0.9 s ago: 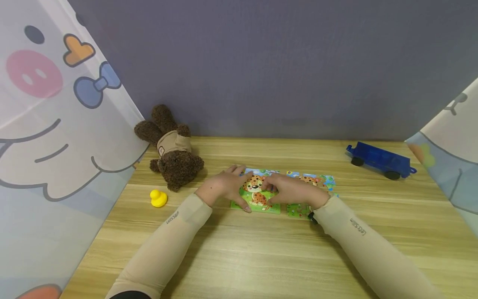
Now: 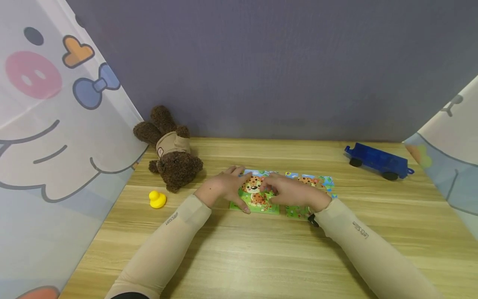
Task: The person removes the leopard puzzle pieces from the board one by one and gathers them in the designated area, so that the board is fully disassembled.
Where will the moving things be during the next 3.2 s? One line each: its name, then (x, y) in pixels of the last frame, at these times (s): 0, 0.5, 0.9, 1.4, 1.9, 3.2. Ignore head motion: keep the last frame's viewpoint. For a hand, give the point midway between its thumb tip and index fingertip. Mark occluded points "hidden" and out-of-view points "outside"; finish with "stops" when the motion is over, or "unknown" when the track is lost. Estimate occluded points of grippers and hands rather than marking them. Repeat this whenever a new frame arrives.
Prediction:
green leopard puzzle piece: (272, 208) (271, 207) (271, 206) (289, 195) (326, 196) (335, 218)
right hand: (265, 201) (265, 201) (265, 203) (287, 190) (324, 190) (330, 215)

